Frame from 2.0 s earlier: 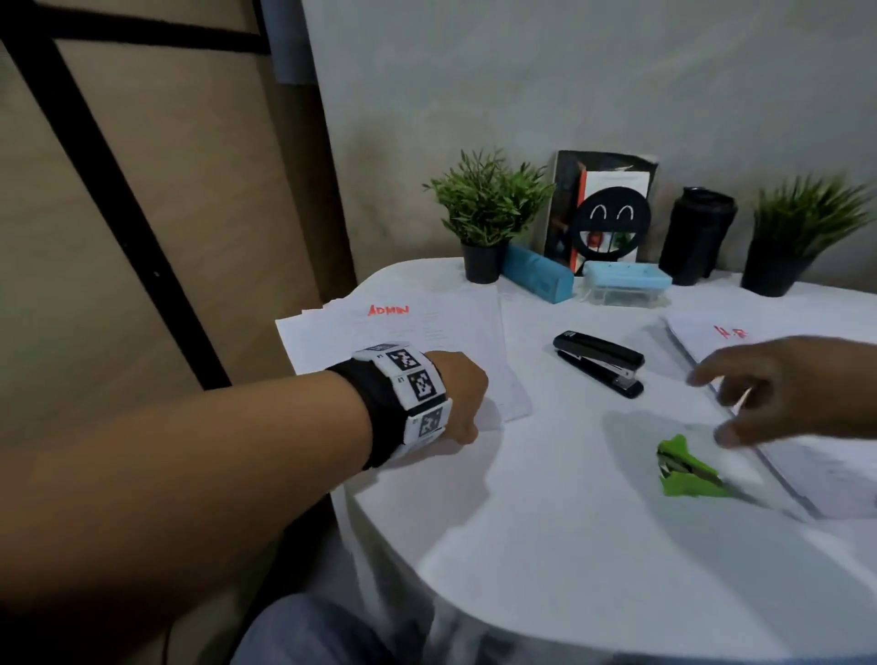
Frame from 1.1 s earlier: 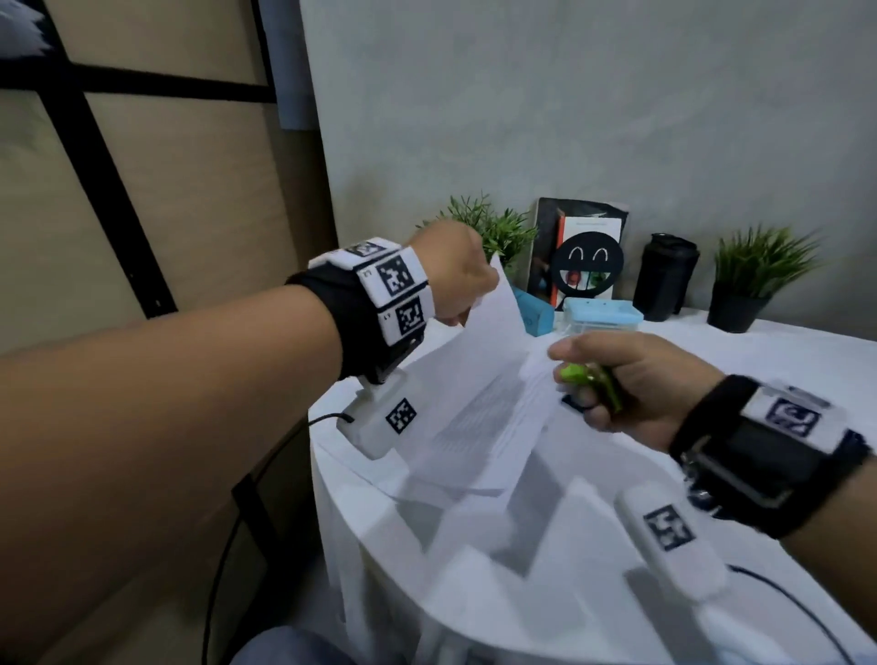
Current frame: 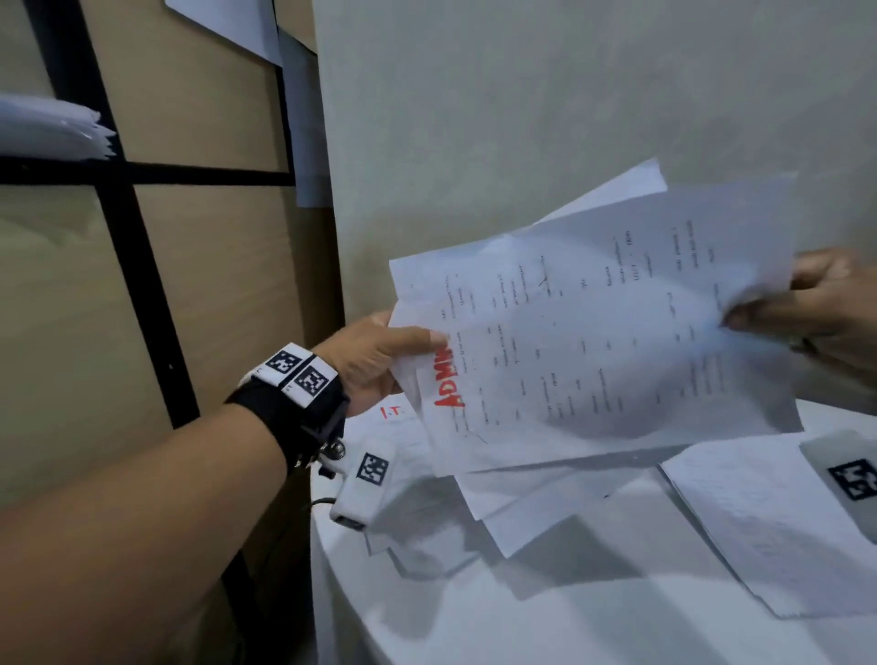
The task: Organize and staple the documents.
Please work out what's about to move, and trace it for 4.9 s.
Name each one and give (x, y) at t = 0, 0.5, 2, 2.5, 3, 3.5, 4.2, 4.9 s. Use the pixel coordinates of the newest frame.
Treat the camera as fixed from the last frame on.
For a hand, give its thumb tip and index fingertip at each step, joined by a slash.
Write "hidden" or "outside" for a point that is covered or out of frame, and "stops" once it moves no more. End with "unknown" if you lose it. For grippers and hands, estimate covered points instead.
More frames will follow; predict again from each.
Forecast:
paper set marked ADMIN: (596, 336) (618, 308) (502, 422) (502, 421) (506, 426) (518, 445) (497, 425) (489, 420)
green staple remover: hidden (820, 327) (504, 477) (501, 480) (513, 468) (613, 545) (621, 554) (621, 554)
left hand: (449, 355)/(454, 330) (487, 381)/(498, 348) (477, 482)/(482, 469) (474, 483)/(481, 471) (476, 487)/(480, 473) (485, 489)/(475, 475) (487, 512)/(487, 476) (496, 510)/(495, 474)
right hand: (722, 328)/(712, 306) (748, 305)/(722, 298) (491, 503)/(493, 469) (487, 501)/(491, 474) (497, 493)/(501, 470) (595, 572)/(591, 523) (490, 484)/(502, 490) (493, 486)/(493, 489)

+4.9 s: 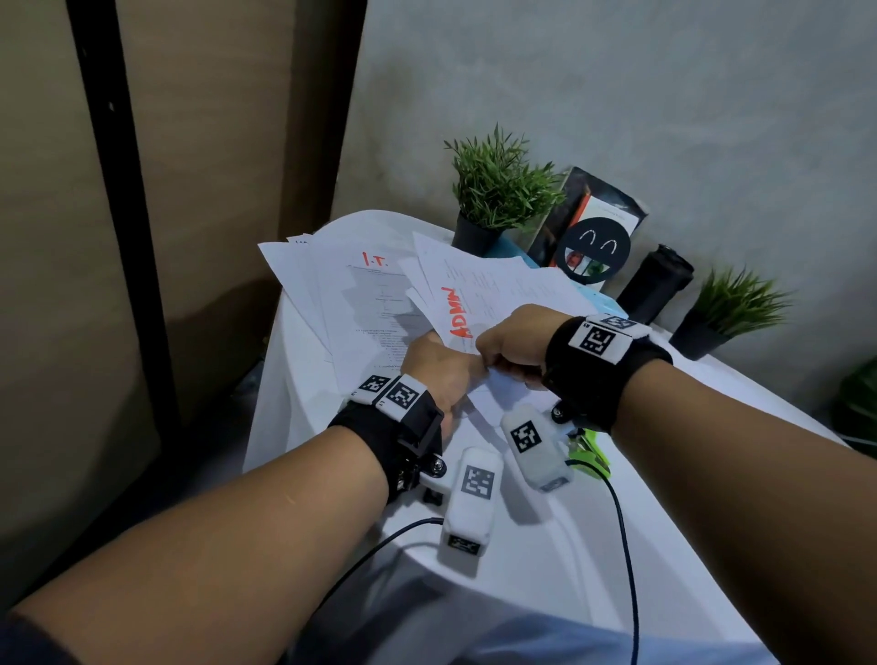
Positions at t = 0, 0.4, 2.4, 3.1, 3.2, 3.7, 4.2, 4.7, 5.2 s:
paper set marked ADMIN: (514, 295) (521, 289) hidden (561, 262) (580, 262) (526, 289) (510, 295) (504, 310) (500, 296)
green staple remover: (589, 455) (589, 455) (589, 455) (589, 455) (589, 455) (589, 455) (586, 449) (598, 364) (504, 336)

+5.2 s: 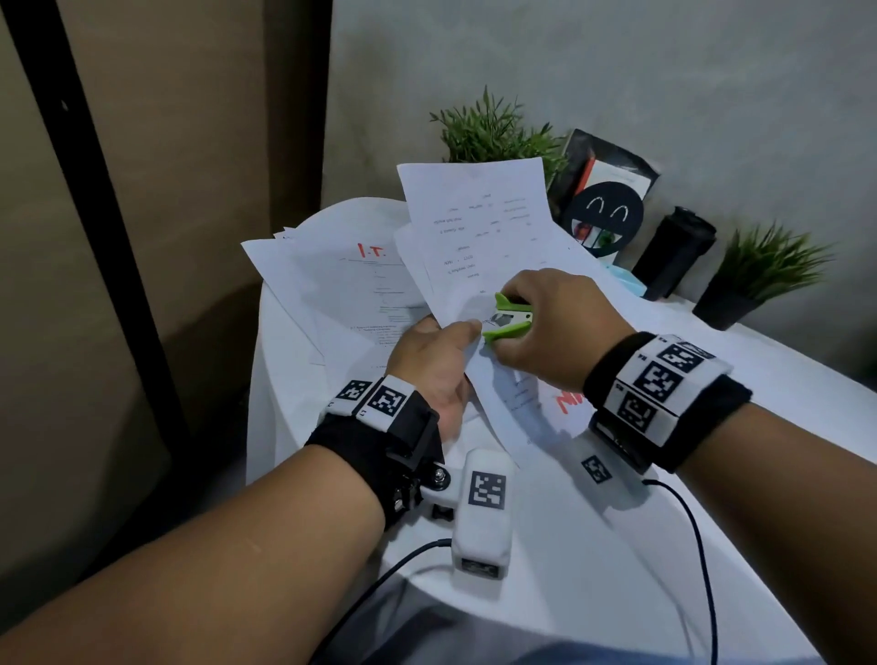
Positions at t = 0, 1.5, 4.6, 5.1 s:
paper set marked ADMIN: (500, 274) (520, 318) hidden hidden
green staple remover: (508, 319) (644, 433) (685, 491) (685, 491)
right hand: (491, 342)/(502, 311) (628, 472)/(623, 431) unknown

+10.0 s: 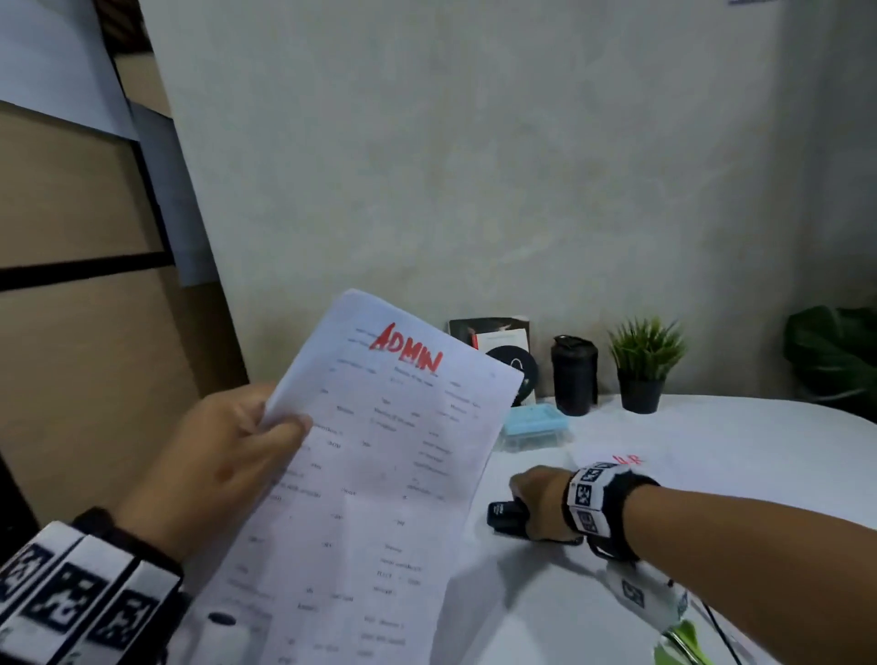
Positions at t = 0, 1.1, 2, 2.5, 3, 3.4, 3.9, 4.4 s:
paper set marked ADMIN: (363, 500) (478, 549) (394, 476) (737, 461) outside stops
paper set marked I.T.: (273, 609) (273, 609) (273, 609) (273, 609) (273, 609) (389, 601) (434, 582) (465, 614)
green staple remover: (681, 646) (681, 646) (681, 646) (681, 646) (681, 646) (664, 626) (592, 596) hidden
black stapler: (518, 518) (594, 346) (541, 471) (524, 513) (524, 513) (524, 513) hidden hidden
left hand: (309, 410)/(294, 446) (411, 439)/(391, 473) (312, 462)/(319, 440) (437, 504)/(435, 503) outside (383, 664)/outside (376, 446)/(367, 472) (426, 439)/(425, 458)
right hand: (506, 527)/(534, 514) (580, 290)/(564, 346) (487, 387)/(499, 439) (788, 424)/(799, 430) (690, 582)/(689, 541) (650, 652)/(648, 627) (543, 581)/(529, 565) outside/(491, 620)

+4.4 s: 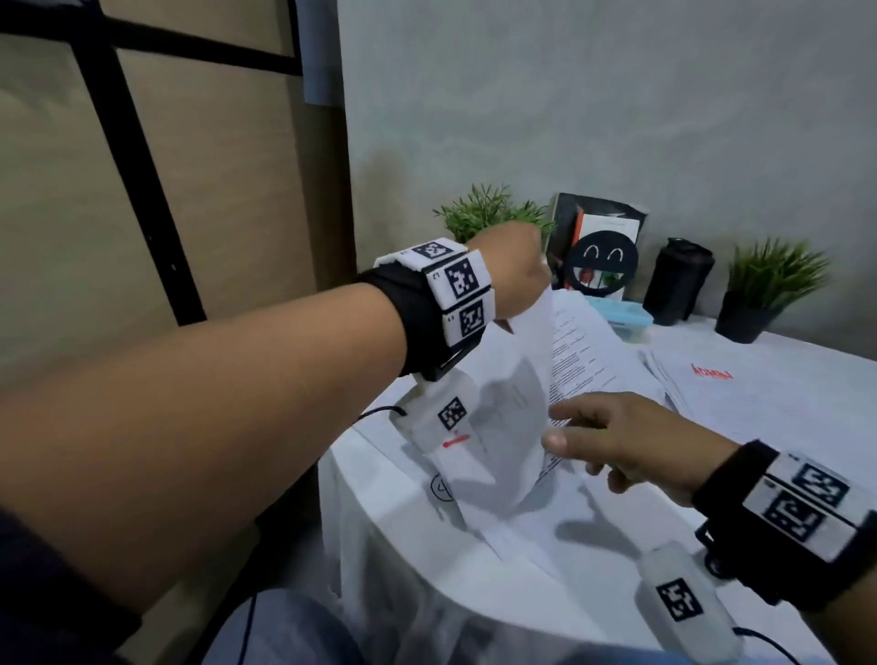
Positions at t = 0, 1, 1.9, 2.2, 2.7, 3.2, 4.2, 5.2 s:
paper set marked I.T.: (528, 398) (589, 243) (538, 377) (531, 355) (557, 354) (550, 346) (552, 351) (524, 336)
green staple remover: hidden hidden (618, 376) (538, 405) (532, 401) (521, 398) (523, 403) (639, 493)
left hand: (528, 260)/(524, 274) (545, 319)/(550, 310) (490, 389)/(490, 382) (491, 383)/(491, 378) (492, 393)/(492, 385) (504, 397)/(505, 392) (504, 400)/(504, 389) (494, 394)/(498, 389)
right hand: (540, 447)/(541, 422) (650, 283)/(646, 314) (601, 391)/(599, 361) (524, 426)/(525, 383) (522, 415)/(527, 394) (508, 412)/(522, 398) (515, 415)/(524, 394) (505, 391)/(518, 395)

